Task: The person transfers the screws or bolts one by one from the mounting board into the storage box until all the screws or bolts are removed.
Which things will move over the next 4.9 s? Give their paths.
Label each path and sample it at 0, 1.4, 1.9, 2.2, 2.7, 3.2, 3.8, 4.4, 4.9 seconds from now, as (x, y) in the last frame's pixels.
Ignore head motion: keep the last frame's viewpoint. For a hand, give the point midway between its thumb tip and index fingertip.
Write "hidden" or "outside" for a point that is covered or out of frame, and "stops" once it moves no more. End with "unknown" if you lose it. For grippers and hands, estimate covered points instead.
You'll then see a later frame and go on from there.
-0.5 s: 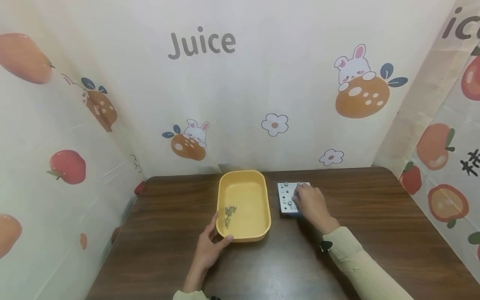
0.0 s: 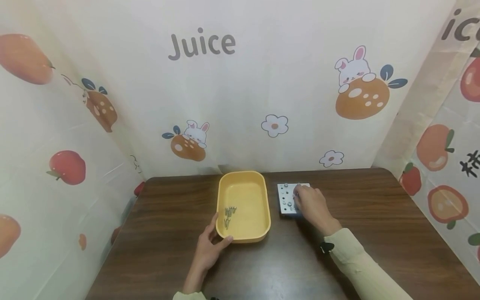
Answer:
small silver bolt: (296, 197) (291, 191) (283, 192) (277, 193) (266, 192) (260, 191) (253, 190) (250, 191) (245, 191)
right hand: (296, 197) (291, 193) (282, 196) (277, 197) (264, 194) (258, 194) (252, 192) (248, 192) (242, 192)

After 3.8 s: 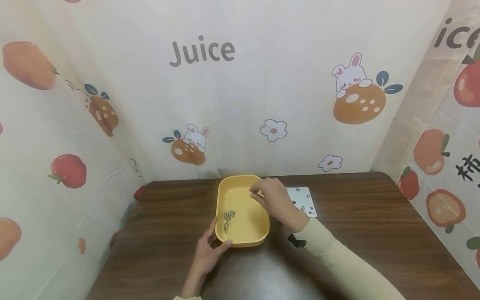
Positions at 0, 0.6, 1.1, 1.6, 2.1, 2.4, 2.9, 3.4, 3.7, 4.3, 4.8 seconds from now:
small silver bolt: (252, 193) (249, 194) (244, 195) (240, 196) (237, 197) (235, 200) (233, 202) hidden hidden hidden hidden
right hand: (251, 195) (247, 195) (242, 196) (239, 199) (236, 201) (235, 204) (232, 206) (233, 206) stops

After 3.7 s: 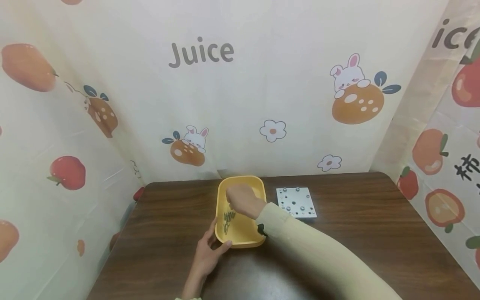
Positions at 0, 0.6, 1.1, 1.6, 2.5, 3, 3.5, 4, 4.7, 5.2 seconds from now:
right hand: (232, 206) (234, 204) (234, 203) (234, 205) (234, 206) (240, 202) (246, 205) (250, 204) (255, 201) (265, 199)

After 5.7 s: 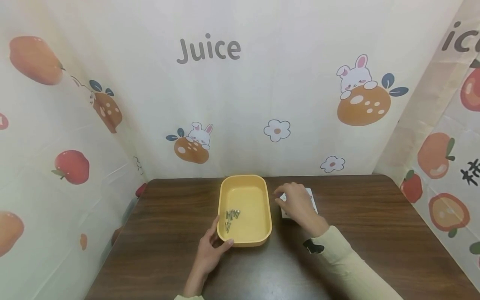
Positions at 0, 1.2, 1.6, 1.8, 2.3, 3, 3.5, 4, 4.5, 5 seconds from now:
small silver bolt: (311, 197) hidden hidden hidden (310, 196) (310, 195) (310, 195) (310, 195) (310, 193) (304, 189)
right hand: (277, 199) (302, 195) (307, 195) (310, 196) (311, 197) (311, 196) (312, 196) (311, 195) (313, 194) (305, 190)

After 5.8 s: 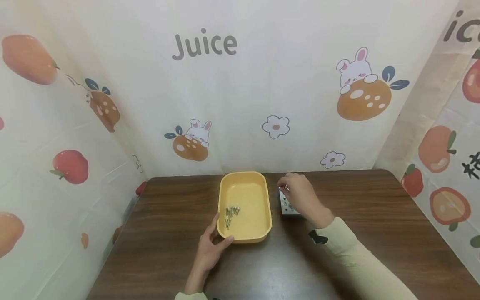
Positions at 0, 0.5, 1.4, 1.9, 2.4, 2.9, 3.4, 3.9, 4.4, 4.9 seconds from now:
small silver bolt: (280, 187) (267, 189) (250, 197) (242, 202) (238, 203) hidden hidden hidden hidden hidden
right hand: (280, 189) (267, 190) (248, 198) (243, 204) (245, 209) (244, 208) (241, 211) (239, 213) stops

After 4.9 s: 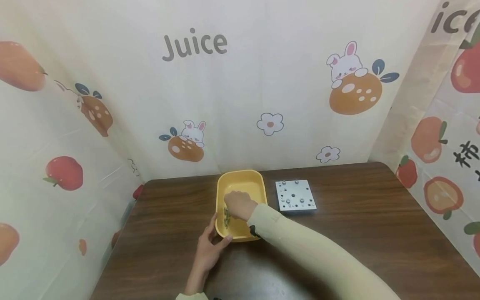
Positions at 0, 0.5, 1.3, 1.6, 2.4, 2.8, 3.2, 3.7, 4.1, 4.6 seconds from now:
right hand: (233, 213) (231, 213) (230, 212) (229, 210) (230, 208) (234, 207) (241, 208) (244, 208) (252, 207) (261, 202)

